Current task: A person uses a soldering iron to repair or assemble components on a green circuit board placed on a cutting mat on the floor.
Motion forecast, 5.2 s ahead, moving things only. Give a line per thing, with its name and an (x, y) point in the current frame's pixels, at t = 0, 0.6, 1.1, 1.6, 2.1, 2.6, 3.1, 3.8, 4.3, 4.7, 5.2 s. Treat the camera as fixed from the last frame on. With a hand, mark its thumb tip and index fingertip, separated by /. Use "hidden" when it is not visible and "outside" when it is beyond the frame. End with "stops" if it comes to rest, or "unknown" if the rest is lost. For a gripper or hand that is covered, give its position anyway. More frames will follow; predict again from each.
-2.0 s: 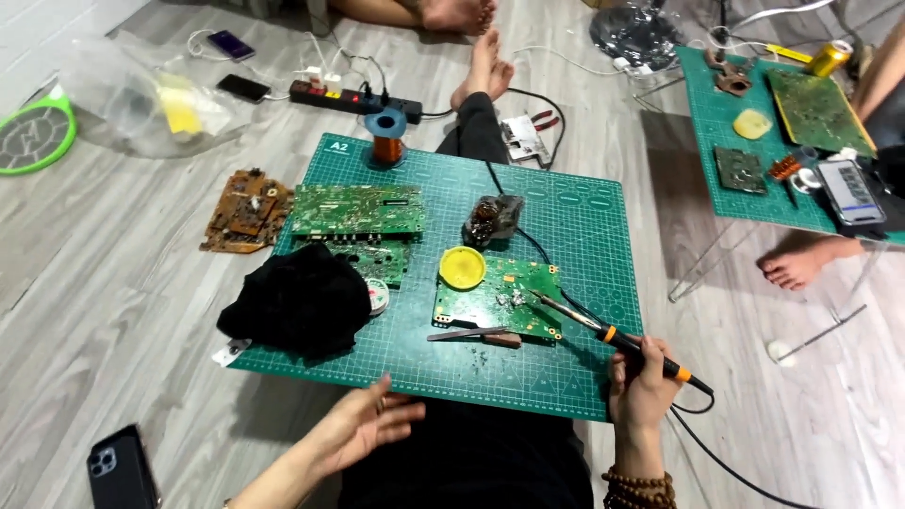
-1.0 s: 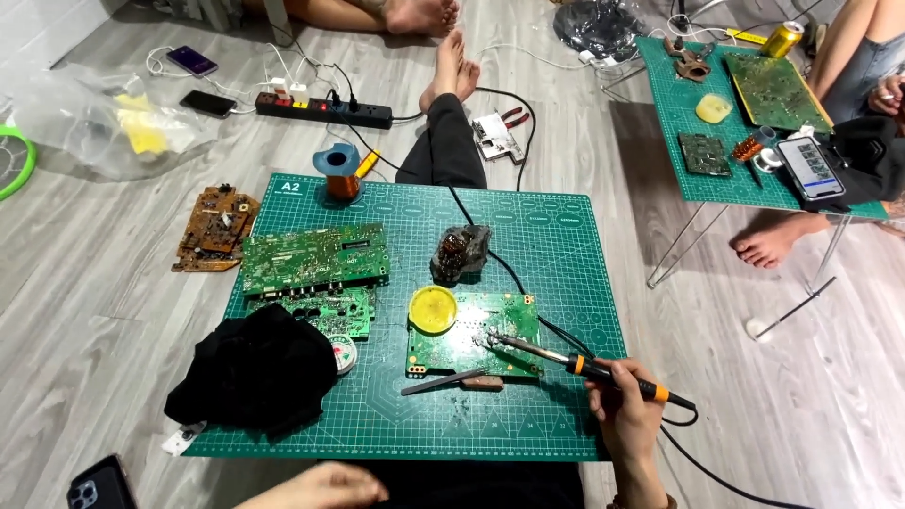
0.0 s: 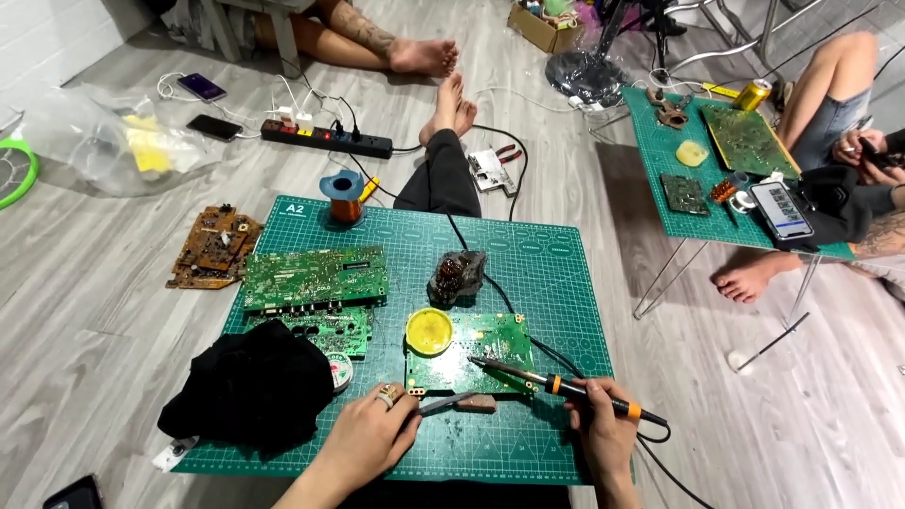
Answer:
black and orange soldering iron: (568, 389) (567, 394) (580, 391) (579, 394) (583, 395) (578, 392) (580, 397) (582, 404) (584, 404) (583, 399) (576, 396)
metal tweezers: (440, 403) (421, 372) (450, 370) (453, 370) (438, 367) (448, 362) (445, 375) (448, 375) (447, 366) stops
left hand: (414, 418)/(411, 408) (398, 391)/(405, 370) (431, 390)/(438, 368) (433, 386)/(441, 370) (424, 384)/(426, 376) (429, 375)/(430, 373) (427, 380)/(427, 384) (432, 382)/(432, 383) (430, 372)/(433, 375) (441, 368)/(442, 368) (441, 368)/(443, 366)
right hand: (594, 386)/(577, 388) (588, 393)/(573, 392) (605, 392)/(590, 392) (607, 394)/(593, 396) (609, 392)/(595, 394) (602, 391)/(584, 391) (606, 396)/(590, 397) (611, 400)/(592, 402) (613, 400)/(595, 402) (611, 397)/(591, 396) (605, 396)/(587, 395)

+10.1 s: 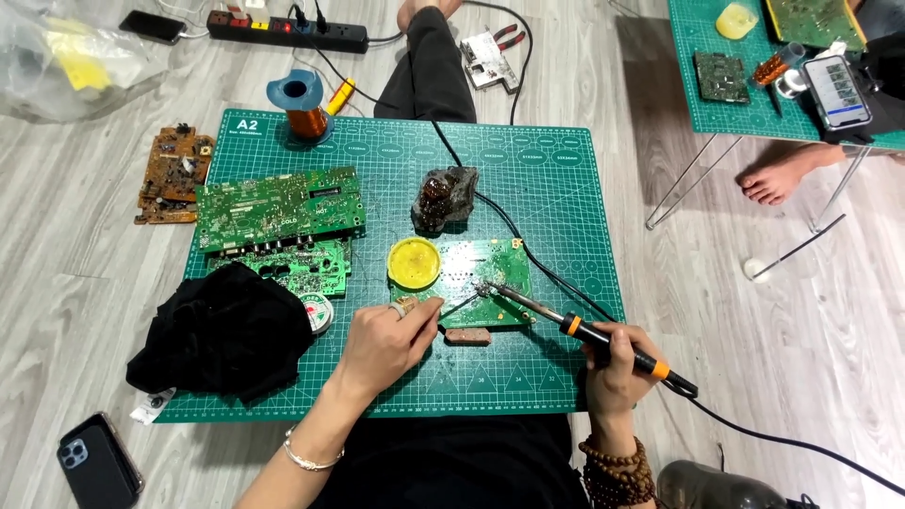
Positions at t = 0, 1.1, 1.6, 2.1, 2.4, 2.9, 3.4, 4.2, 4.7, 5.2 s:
black and orange soldering iron: (585, 332) (581, 333) (583, 337) (575, 347) (572, 348) (570, 349) (573, 350) stops
right hand: (621, 327)/(597, 332) (613, 332)/(591, 329) (613, 340)/(594, 333) (602, 353)/(587, 343) (599, 356)/(586, 345) (594, 356)/(585, 347) (599, 356)/(586, 346) stops

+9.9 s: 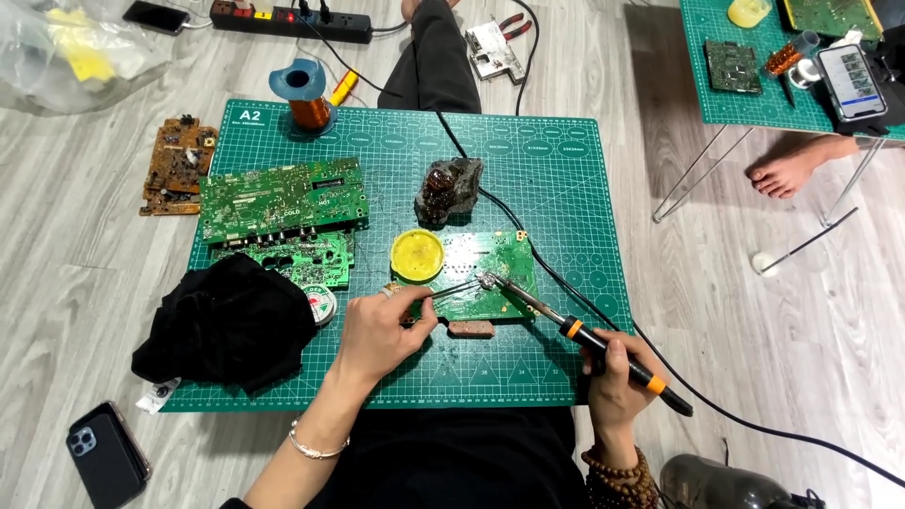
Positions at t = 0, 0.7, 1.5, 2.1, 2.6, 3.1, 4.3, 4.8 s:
black and orange soldering iron: (585, 336) (597, 339) (584, 336) (595, 347) (581, 342) (569, 349) (546, 360) (539, 363)
right hand: (615, 342)/(598, 336) (629, 344)/(609, 340) (614, 340)/(597, 335) (626, 354)/(607, 347) (606, 351)/(596, 341) (589, 359)/(586, 349) (550, 370)/(554, 361) (543, 374)/(543, 362)

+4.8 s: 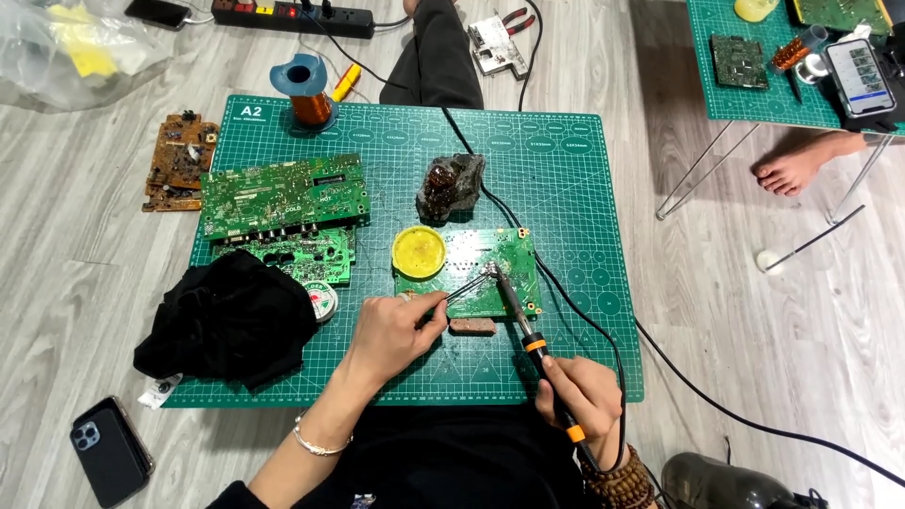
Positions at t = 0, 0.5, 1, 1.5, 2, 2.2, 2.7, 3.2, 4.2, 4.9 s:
black and orange soldering iron: (542, 361) (551, 358) (564, 356) (555, 359) (545, 364) (542, 364) (552, 358) stops
right hand: (546, 371)/(546, 359) (554, 372)/(555, 358) (574, 369)/(575, 352) (562, 372)/(565, 354) (545, 378)/(547, 359) (538, 381)/(541, 360) (553, 376)/(558, 353) (563, 369)/(569, 349) (567, 369)/(568, 350) (557, 370)/(561, 352)

